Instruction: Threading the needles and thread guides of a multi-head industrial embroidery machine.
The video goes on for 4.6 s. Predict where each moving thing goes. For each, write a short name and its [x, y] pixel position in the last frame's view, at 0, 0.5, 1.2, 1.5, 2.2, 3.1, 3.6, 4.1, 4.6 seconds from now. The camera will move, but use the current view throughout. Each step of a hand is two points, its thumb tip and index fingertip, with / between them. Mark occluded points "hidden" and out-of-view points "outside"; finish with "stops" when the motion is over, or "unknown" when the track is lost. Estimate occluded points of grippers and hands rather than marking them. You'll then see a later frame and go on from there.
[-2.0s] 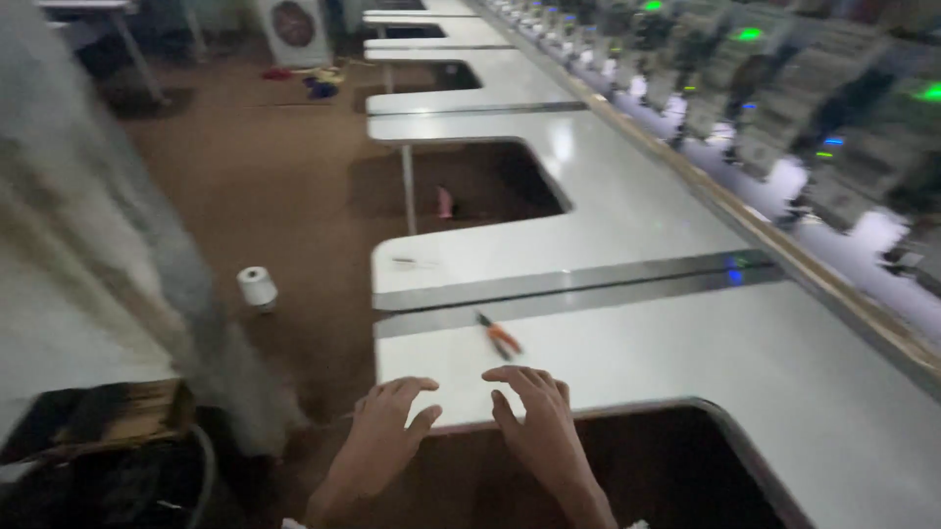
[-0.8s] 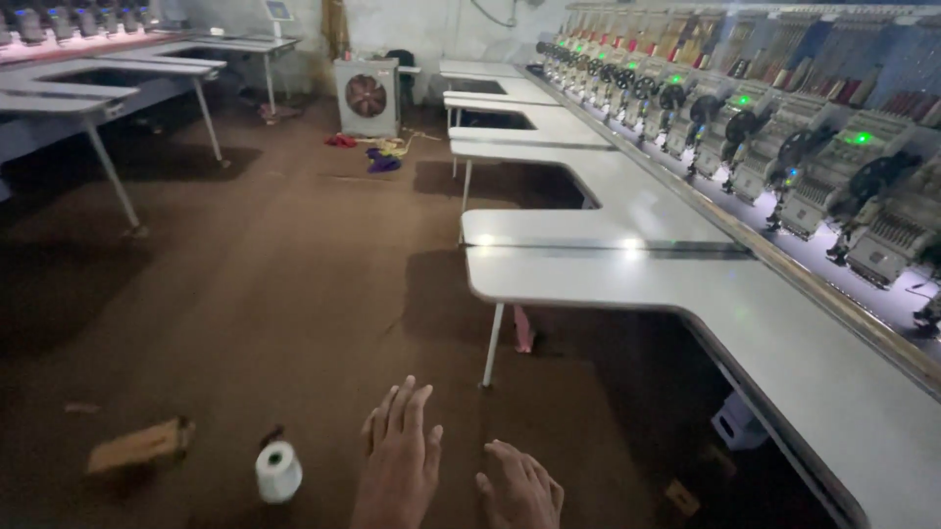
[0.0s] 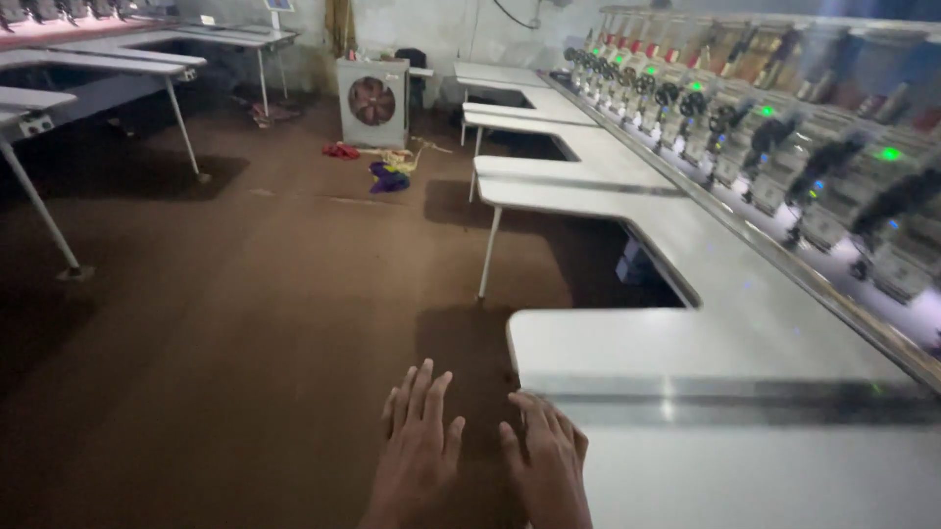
left hand: [460, 421]/[449, 379] [452, 469]/[435, 422] [422, 278]/[415, 261] [426, 231]/[419, 215] [434, 180]/[430, 170] [463, 142]/[461, 137] [482, 128]/[482, 123] [511, 123]/[512, 118] [539, 125]/[541, 119]
right hand: [506, 431]/[510, 398] [509, 469]/[512, 433] [451, 281]/[457, 268] [447, 231]/[452, 222] [447, 180]/[450, 173] [474, 139]/[476, 137] [492, 127]/[495, 124] [518, 120]/[522, 118] [545, 124]/[549, 122]

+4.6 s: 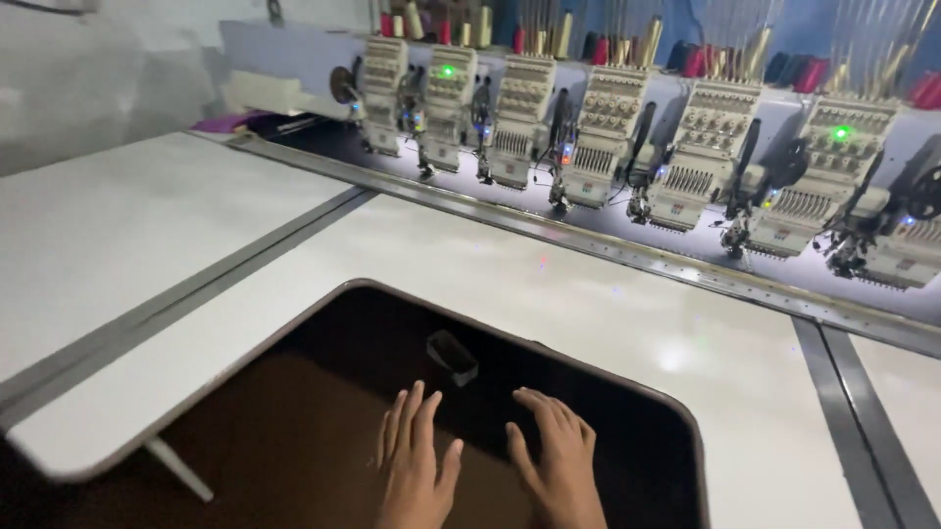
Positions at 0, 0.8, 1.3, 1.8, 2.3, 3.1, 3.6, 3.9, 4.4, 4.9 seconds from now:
thin red embroidery thread: hidden hidden hidden hidden [565, 229] [557, 218] [557, 217] [551, 216] stops
left hand: [456, 442]/[438, 396] [517, 238]/[512, 221] [539, 208]/[541, 195] [549, 217]/[552, 209] [553, 220]/[553, 216] [552, 208]/[559, 212] [547, 218]/[547, 223] [556, 208]/[560, 214] [539, 217]/[542, 221] [542, 210]/[542, 209]
right hand: [511, 430]/[514, 396] [545, 237]/[546, 235] [558, 212]/[558, 212] [573, 226]/[576, 227] [568, 225]/[574, 227] [557, 235]/[555, 232] [567, 220]/[562, 218] [542, 230]/[533, 231] [570, 208]/[568, 210] [564, 215]/[559, 217]

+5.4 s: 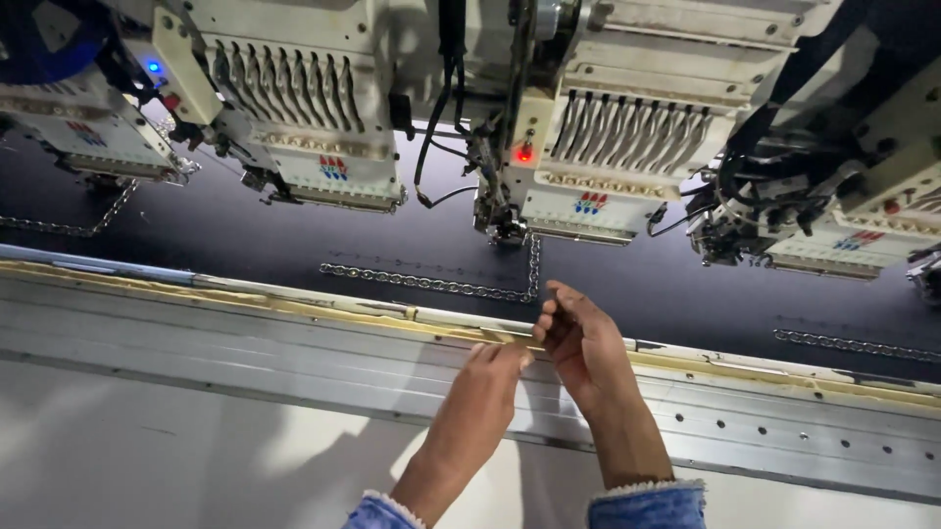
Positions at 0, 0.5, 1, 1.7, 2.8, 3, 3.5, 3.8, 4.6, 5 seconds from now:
thin red embroidery thread: [535, 338] [527, 348] [523, 369] [517, 323] [514, 328] [514, 298] [528, 240] [530, 242] [522, 259] [518, 260]
left hand: [512, 367]/[530, 365] [521, 334]/[532, 337] [519, 373]/[510, 389] [501, 319]/[509, 316] [507, 331]/[504, 333] [506, 294]/[508, 300] [515, 242]/[521, 228] [513, 242]/[523, 223] [521, 229]/[509, 264] [514, 252]/[510, 261]
right hand: [561, 296]/[551, 286] [528, 370]/[529, 386] [500, 385]/[506, 386] [532, 333]/[525, 336] [519, 331]/[517, 335] [519, 300]/[521, 308] [532, 243]/[535, 251] [536, 243]/[539, 249] [526, 265]/[522, 262] [524, 266]/[522, 263]

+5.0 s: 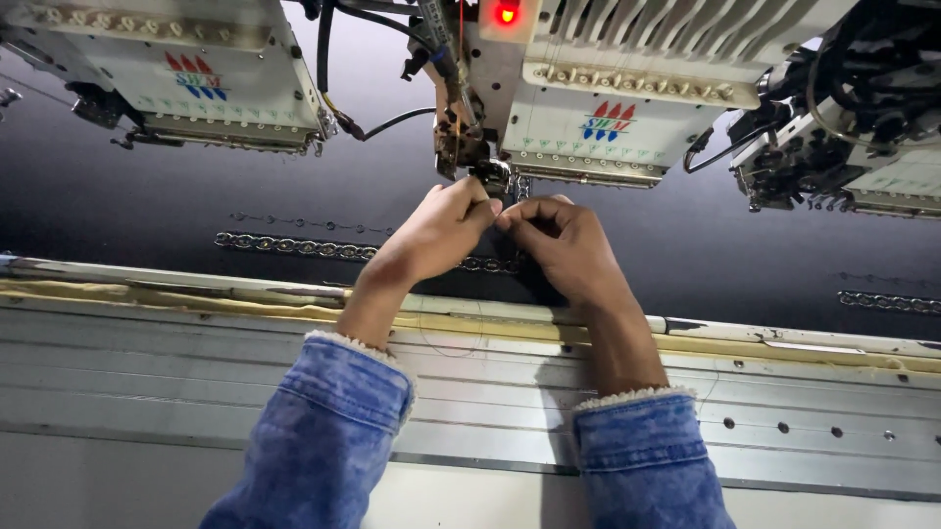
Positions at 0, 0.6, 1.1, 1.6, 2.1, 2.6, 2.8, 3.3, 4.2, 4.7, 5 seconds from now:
thin red embroidery thread: [497, 216] [499, 214] [504, 189] [512, 188] stops
left hand: [491, 204]/[486, 217] [493, 196]/[493, 210] [492, 186]/[493, 186] [491, 205]/[501, 173] [487, 208]/[496, 175] [488, 211]/[501, 176] [491, 206]/[498, 172] [495, 201]/[501, 174] [489, 207]/[496, 173] stops
right hand: [506, 224]/[502, 220] [502, 222]/[503, 215] [512, 190]/[516, 201] [519, 191]/[521, 203] [516, 192]/[519, 199] [521, 191]/[523, 199] stops

